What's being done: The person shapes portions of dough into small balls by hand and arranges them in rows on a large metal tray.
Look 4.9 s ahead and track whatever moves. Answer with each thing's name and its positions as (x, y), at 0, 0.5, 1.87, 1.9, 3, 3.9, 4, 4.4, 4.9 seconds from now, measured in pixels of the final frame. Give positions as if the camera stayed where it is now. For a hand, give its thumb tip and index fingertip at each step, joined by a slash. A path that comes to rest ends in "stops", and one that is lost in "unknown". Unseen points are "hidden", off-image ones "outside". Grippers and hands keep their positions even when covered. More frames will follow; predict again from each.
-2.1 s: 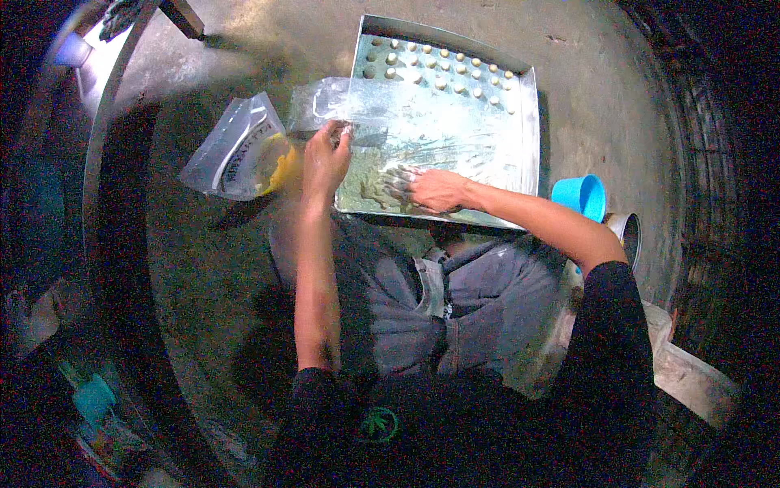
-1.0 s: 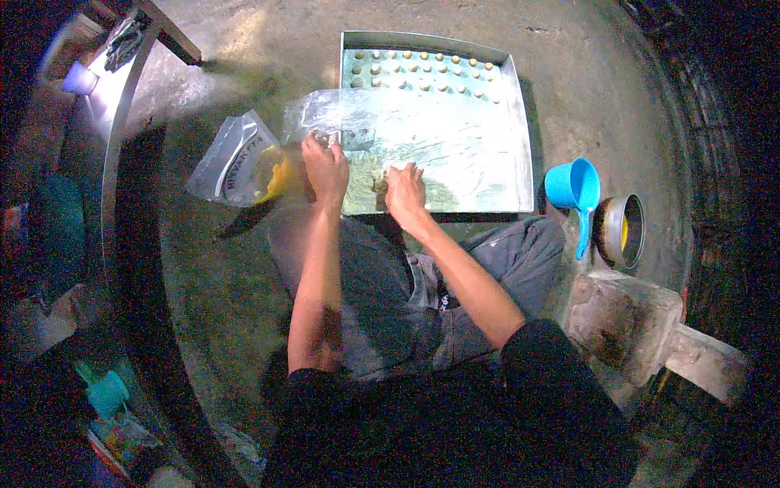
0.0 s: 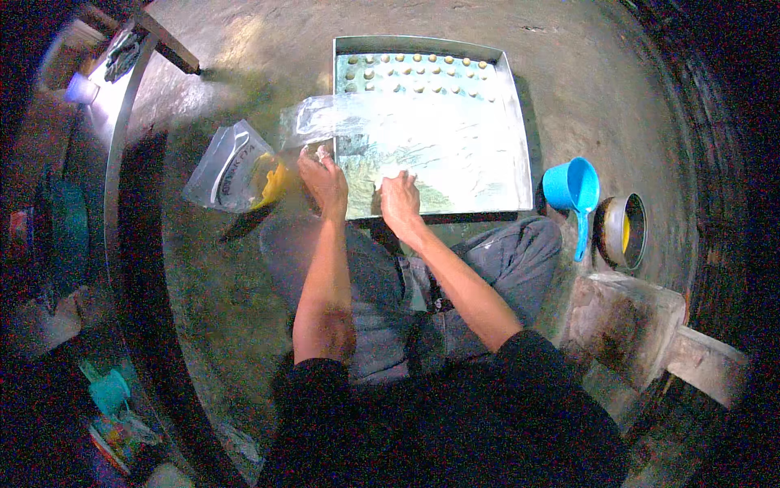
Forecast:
large lump of pale dough: (392, 182) (429, 187) (458, 194) (460, 196) (434, 189) (411, 182) (417, 183) stops
right hand: (389, 193)/(392, 184) (436, 185)/(435, 176) (448, 189)/(448, 180) (456, 184)/(456, 173) (427, 185)/(439, 161) (425, 182)/(422, 179) (443, 163)/(441, 158) (477, 129)/(484, 125) (495, 156)/(494, 143)

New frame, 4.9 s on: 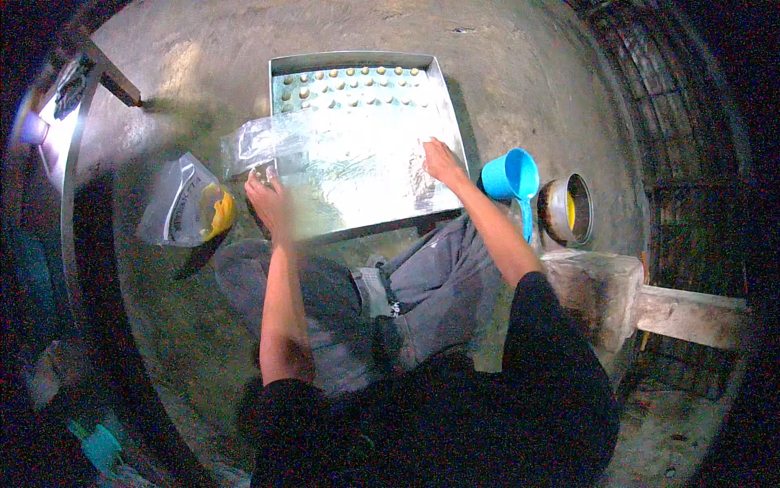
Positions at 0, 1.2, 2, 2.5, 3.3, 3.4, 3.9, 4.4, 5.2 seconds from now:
large lump of pale dough: (360, 200) (360, 200) (323, 196) (323, 198) (422, 183) (422, 179) (389, 195) (313, 210) (315, 205)
right hand: (424, 157)/(422, 145) (415, 139)/(422, 138) (318, 199)/(319, 193) (327, 214)/(322, 199) (429, 179)/(420, 165) (426, 174)/(421, 157) (390, 204)/(387, 193) (315, 212)/(309, 198) (314, 209)/(322, 211)

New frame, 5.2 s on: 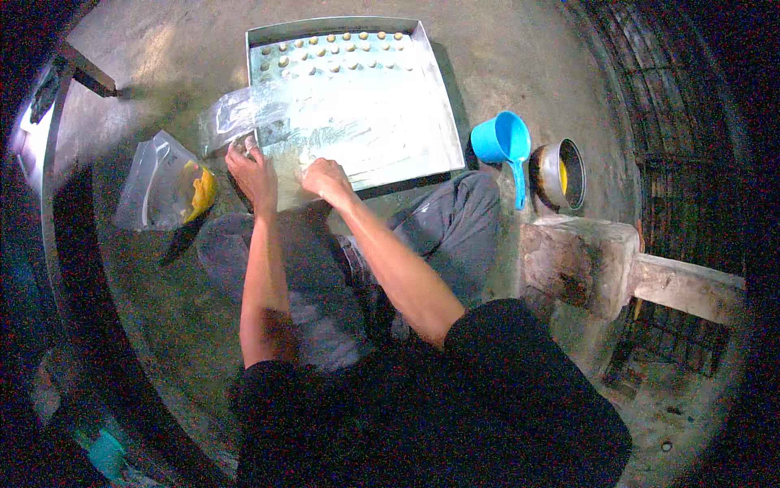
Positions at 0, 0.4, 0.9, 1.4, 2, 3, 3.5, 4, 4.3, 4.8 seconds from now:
large lump of pale dough: (305, 174) (312, 171) (315, 173) (312, 171) (312, 170) (325, 160) (307, 157) (293, 192) (287, 177) (289, 194)
right hand: (304, 178)/(312, 180) (381, 126)/(386, 131) (333, 170)/(328, 160) (365, 128)/(371, 117) (314, 182)/(307, 165) (340, 137)/(339, 114) (295, 180)/(301, 152) (306, 198)/(301, 195) (304, 171)/(286, 168) (300, 204)/(301, 201)

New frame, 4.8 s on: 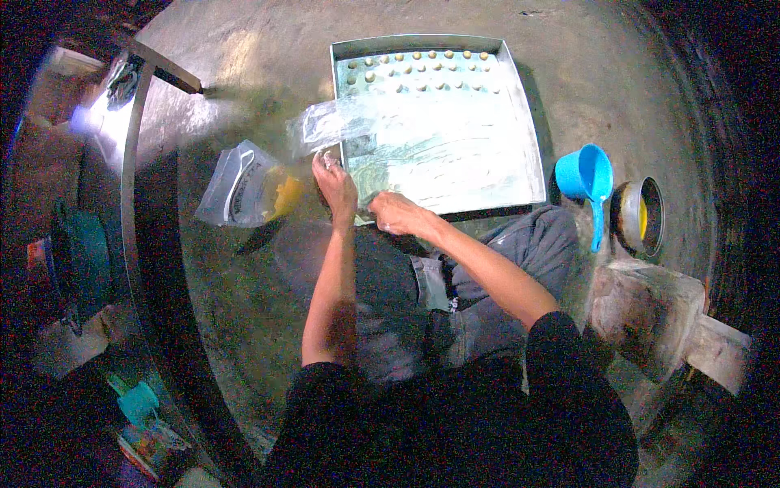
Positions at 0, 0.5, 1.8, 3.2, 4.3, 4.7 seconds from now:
large lump of pale dough: (370, 206) (403, 190) (431, 196) (380, 193) (451, 182) (464, 176)
right hand: (380, 217)/(382, 214) (419, 197)/(404, 194) (447, 212)/(447, 206) (378, 190)/(381, 187) (462, 193)/(438, 184) (477, 179)/(464, 155)

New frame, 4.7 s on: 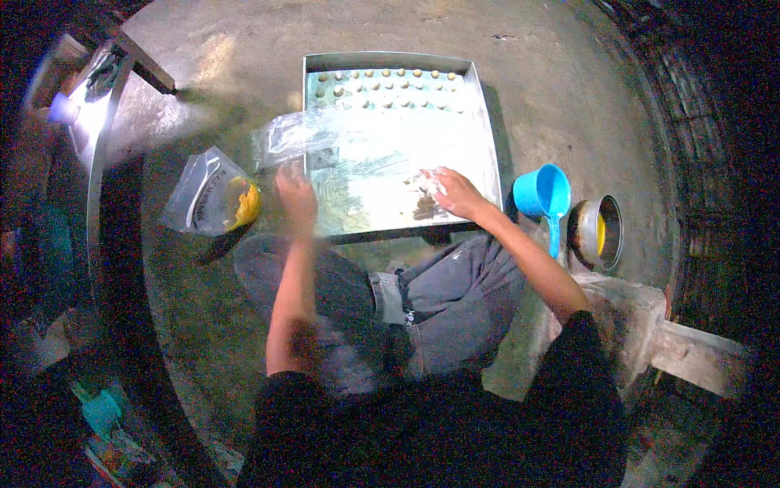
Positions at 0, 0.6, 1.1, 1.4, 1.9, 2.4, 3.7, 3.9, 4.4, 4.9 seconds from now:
large lump of pale dough: (425, 193) (402, 202) (414, 197) (391, 204) (406, 204) (405, 209) (367, 201) (364, 201) (360, 208) (357, 193)
right hand: (438, 196)/(426, 173) (416, 206)/(409, 192) (422, 190)/(418, 171) (405, 208)/(406, 177) (435, 201)/(424, 189) (475, 185)/(476, 179) (373, 198)/(364, 175) (377, 202)/(363, 175) (360, 221)/(354, 212) (358, 181)/(355, 170)

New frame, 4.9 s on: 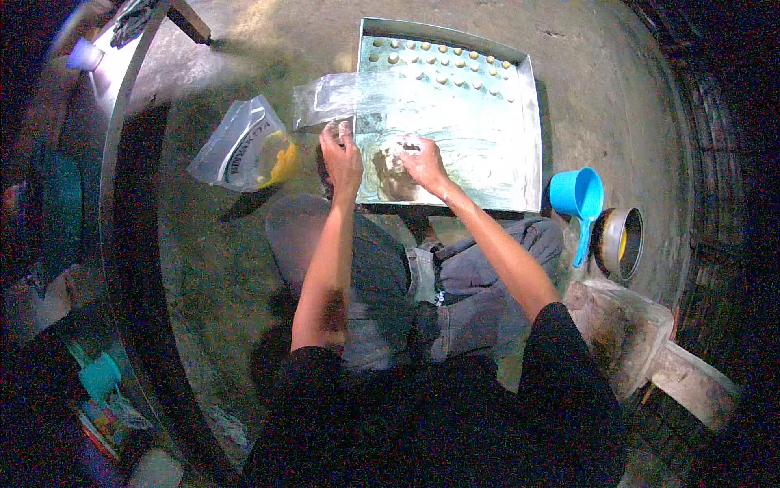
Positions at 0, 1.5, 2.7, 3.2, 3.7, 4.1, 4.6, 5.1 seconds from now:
large lump of pale dough: (395, 165) (395, 177) (421, 180) (415, 175) (426, 170) (422, 176) (417, 173) (419, 180)
left hand: (345, 124)/(332, 123) (343, 124)/(331, 121) (433, 175)/(435, 162) (386, 159)/(393, 146) (378, 173)/(382, 160) (390, 168)/(380, 161) (412, 177)/(409, 149) (414, 179)/(416, 162)
right hand: (399, 153)/(396, 141) (392, 189)/(382, 171) (458, 133)/(448, 124) (457, 142)/(449, 131) (437, 163)/(440, 151) (456, 155)/(459, 146) (417, 166)/(424, 150) (416, 166)/(412, 155)

